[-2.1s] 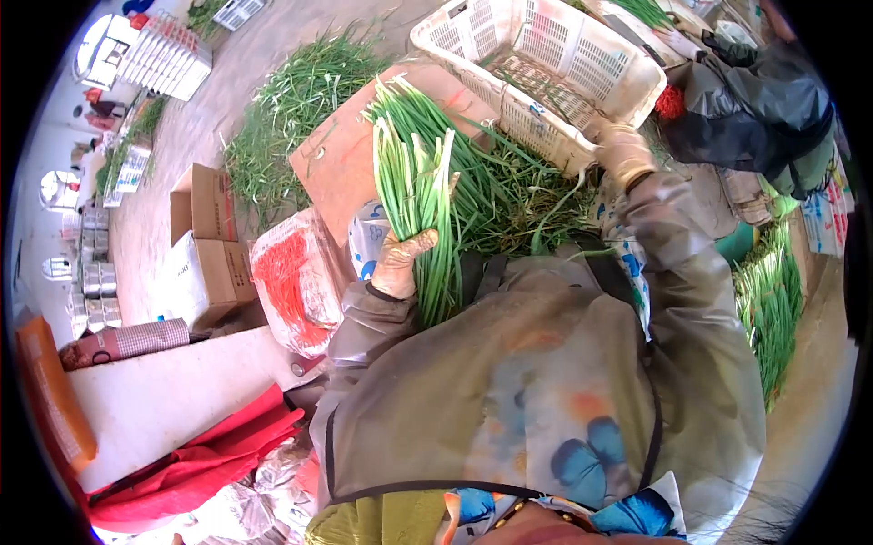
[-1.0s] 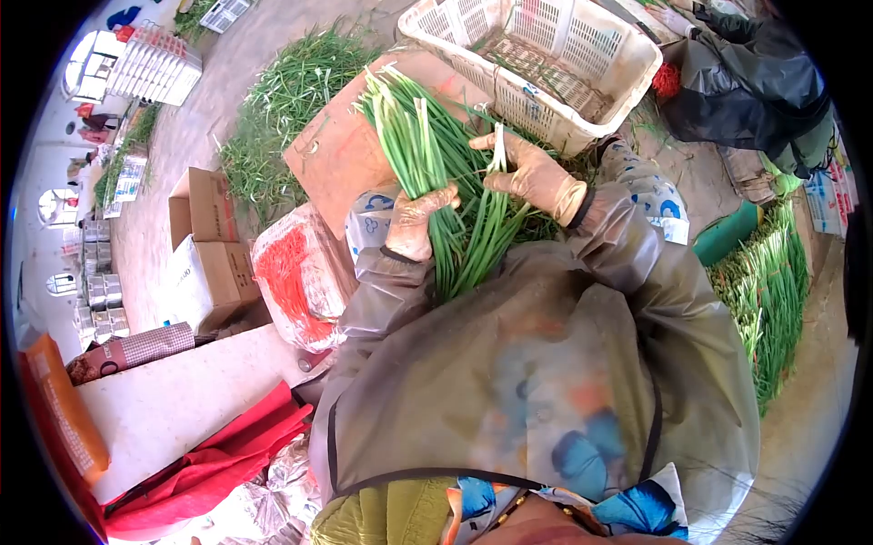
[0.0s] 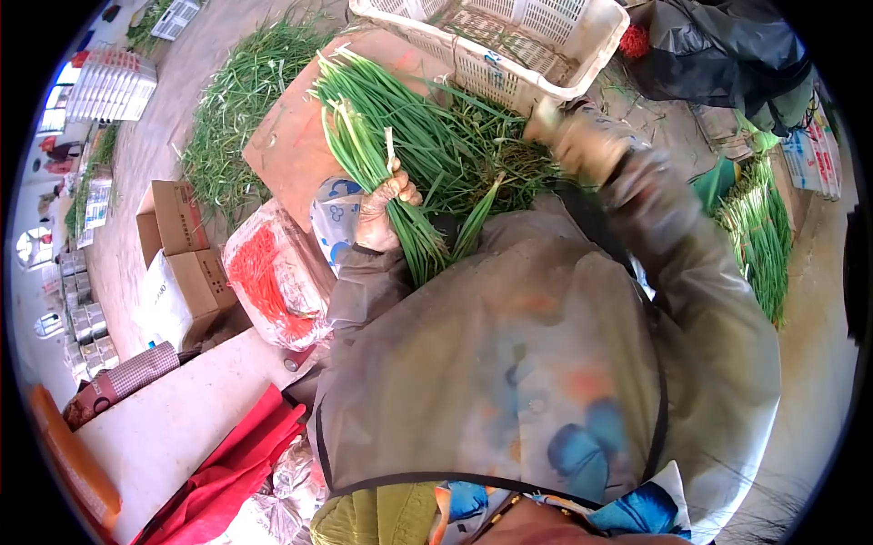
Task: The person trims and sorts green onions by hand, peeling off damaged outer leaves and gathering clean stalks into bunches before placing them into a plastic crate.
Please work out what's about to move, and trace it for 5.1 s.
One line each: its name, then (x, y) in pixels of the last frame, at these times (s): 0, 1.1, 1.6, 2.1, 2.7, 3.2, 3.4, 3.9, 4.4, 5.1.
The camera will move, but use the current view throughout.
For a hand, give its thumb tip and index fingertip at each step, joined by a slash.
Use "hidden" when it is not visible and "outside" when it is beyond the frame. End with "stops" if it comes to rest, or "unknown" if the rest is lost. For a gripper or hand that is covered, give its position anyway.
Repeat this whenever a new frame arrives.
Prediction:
bunch of green onions: (382, 184) (414, 180) (411, 174) (404, 178) (407, 174) (435, 165) (409, 177) (413, 167) (398, 164) (406, 148)
left hand: (392, 187)/(398, 163) (441, 207)/(442, 187) (437, 207)/(436, 190) (429, 215)/(431, 194) (433, 216)/(434, 195) (450, 199)/(441, 171) (417, 192)/(419, 175) (429, 187)/(429, 173) (424, 187)/(423, 179) (438, 167)/(429, 150)
right hand: (545, 137)/(541, 142) (473, 163)/(470, 162) (470, 152)/(468, 145) (474, 138)/(475, 126) (494, 115)/(491, 103) (446, 116)/(445, 106) (468, 101)/(462, 103) (445, 134)/(445, 133) (487, 113)/(482, 107) (445, 160)/(441, 145)

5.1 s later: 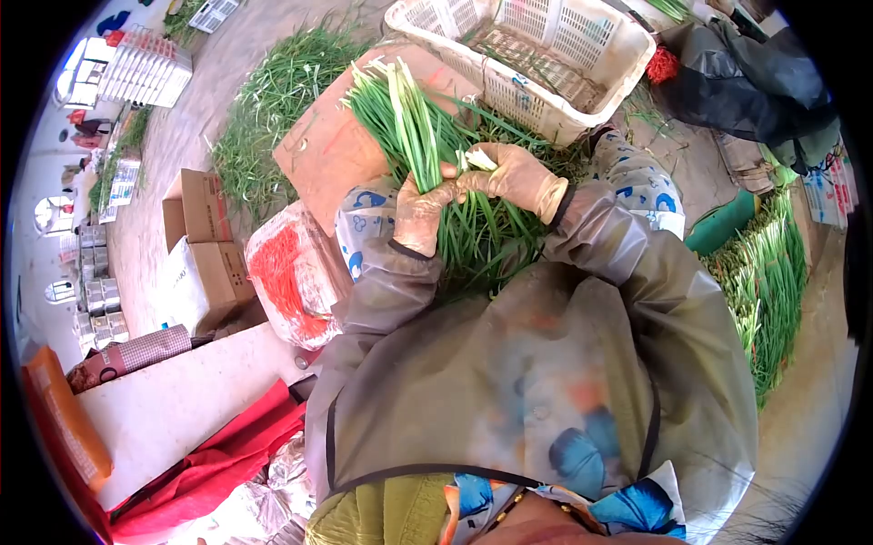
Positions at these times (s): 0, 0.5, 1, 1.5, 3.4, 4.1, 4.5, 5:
bunch of green onions: (430, 166) (421, 168) (422, 173) (416, 173) (409, 182) (432, 171) (472, 183) (486, 183)
left hand: (458, 186)/(451, 170) (437, 193)/(444, 159) (440, 200)/(449, 172) (442, 201)/(437, 181) (426, 200)/(432, 190) (440, 199)/(448, 172) (456, 207)/(463, 189) (458, 205)/(451, 179)
right hand: (466, 180)/(464, 166) (589, 74)/(581, 81) (483, 111)/(490, 121) (498, 101)/(501, 106) (555, 103)/(565, 93) (545, 78)/(538, 74) (467, 134)/(469, 134) (494, 119)/(503, 119)

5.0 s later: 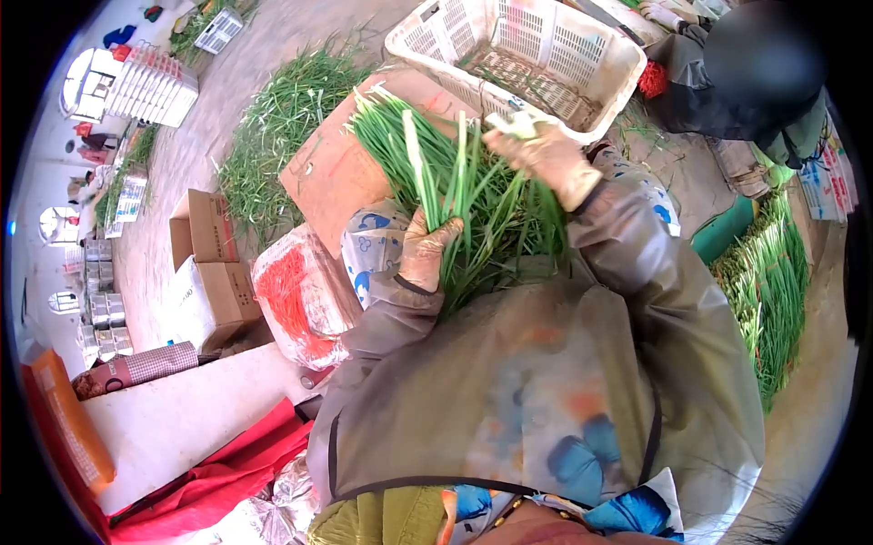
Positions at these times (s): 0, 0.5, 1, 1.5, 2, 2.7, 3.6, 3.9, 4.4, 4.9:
bunch of green onions: (484, 204) (497, 203) (498, 211) (532, 214) (503, 212) (506, 211) (541, 213) (578, 192) (542, 189) (583, 167)
left hand: (458, 226)/(451, 202) (465, 206)/(462, 185) (477, 219)/(473, 196) (440, 210)/(450, 200) (456, 206)/(468, 197) (467, 200)/(475, 193) (402, 198)/(417, 196) (431, 207)/(445, 207) (464, 226)/(478, 230) (470, 173)/(459, 152)
right hand: (489, 142)/(498, 142) (495, 151)/(490, 146) (470, 164)/(467, 160) (529, 143)/(519, 131) (473, 160)/(473, 157) (479, 166)/(477, 160) (545, 150)/(536, 145) (611, 102)/(592, 100) (522, 123)/(506, 117) (556, 102)/(552, 89)

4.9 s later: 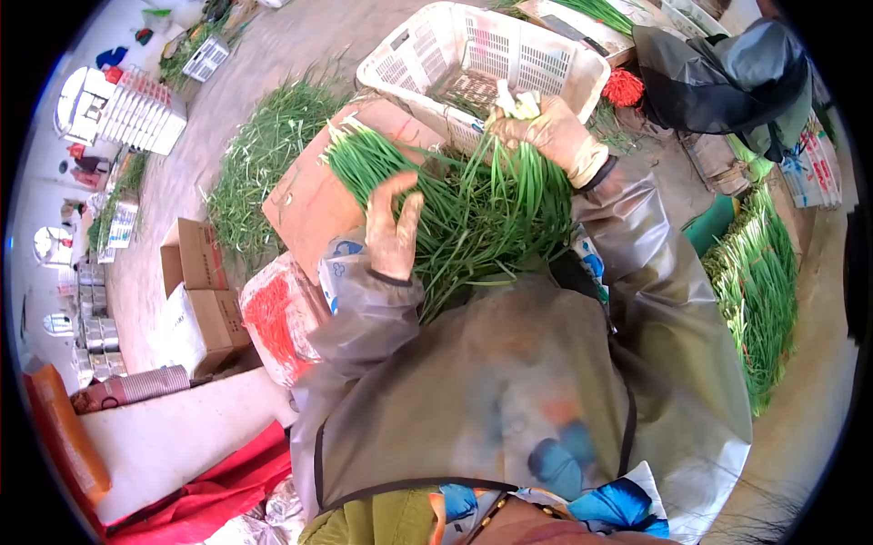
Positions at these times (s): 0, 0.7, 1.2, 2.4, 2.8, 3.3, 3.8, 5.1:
bunch of green onions: (525, 184) (472, 208) (467, 206) (387, 261) (403, 272) (296, 183) (323, 164) (397, 153)
left hand: (421, 199)/(410, 181) (451, 189)/(448, 171) (427, 196)/(430, 190) (386, 228)/(412, 196) (391, 223)/(427, 206) (196, 165)/(201, 161) (264, 142)/(276, 141) (390, 155)/(385, 139)
right hand: (492, 125)/(491, 112) (435, 170)/(434, 145) (417, 176)/(421, 157) (517, 138)/(519, 136) (342, 191)/(352, 201) (458, 70)/(454, 66) (346, 125)/(334, 114) (471, 80)/(475, 80)

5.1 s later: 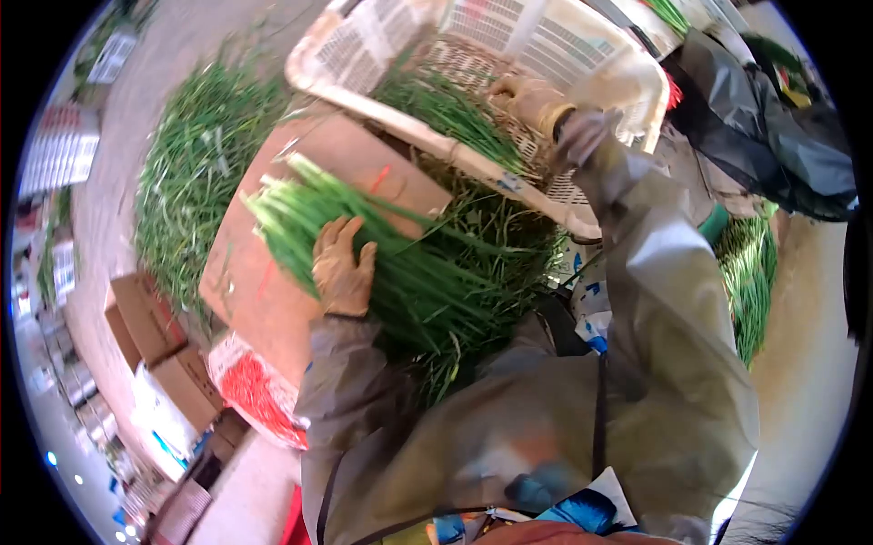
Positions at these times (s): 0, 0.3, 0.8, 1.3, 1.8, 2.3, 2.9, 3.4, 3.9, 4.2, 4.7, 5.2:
bunch of untrimmed green onions: (447, 112) (447, 112) (440, 118) (432, 108) (584, 44) (682, 434) (519, 489) (497, 470) (469, 468) (470, 466) (459, 463) (469, 465)
left hand: (370, 247)/(358, 221) (371, 232)/(359, 215) (379, 226)/(365, 207) (371, 230)/(361, 206) (349, 257)/(342, 237) (620, 542)/(690, 538) (496, 518)/(524, 464) (483, 516)/(503, 460) (460, 522)/(491, 473) (472, 521)/(496, 457) (452, 513)/(481, 466) (461, 514)/(493, 462)
right hand: (493, 99)/(495, 93) (530, 162)/(536, 150) (494, 183)/(508, 172) (498, 180)/(503, 174) (603, 107)/(597, 107) (653, 396)/(642, 372) (674, 382)/(639, 333) (660, 421)/(648, 424) (608, 343)/(614, 318) (532, 435)/(522, 425) (565, 421)/(554, 414) (568, 449)/(545, 430)

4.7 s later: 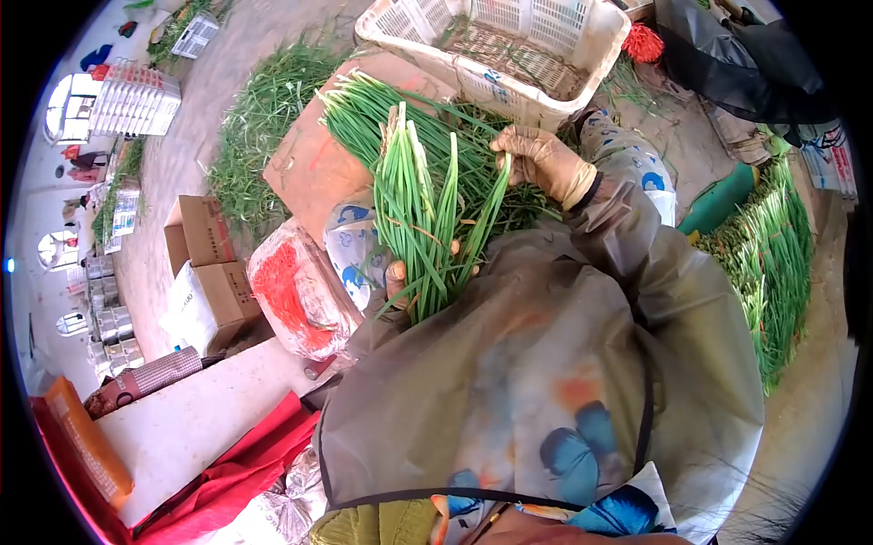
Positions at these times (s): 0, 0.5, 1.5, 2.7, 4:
bunch of untrimmed green onions: (420, 215) (429, 216) (396, 219) (404, 219) (368, 209)
left hand: (400, 268)/(441, 227) (408, 266)/(455, 230) (387, 273)/(428, 217) (411, 244)/(431, 232) (381, 250)/(390, 193)
right hand: (502, 141)/(496, 145) (500, 149)/(486, 151) (549, 45)/(554, 42) (462, 162)/(456, 172) (464, 145)/(456, 146)

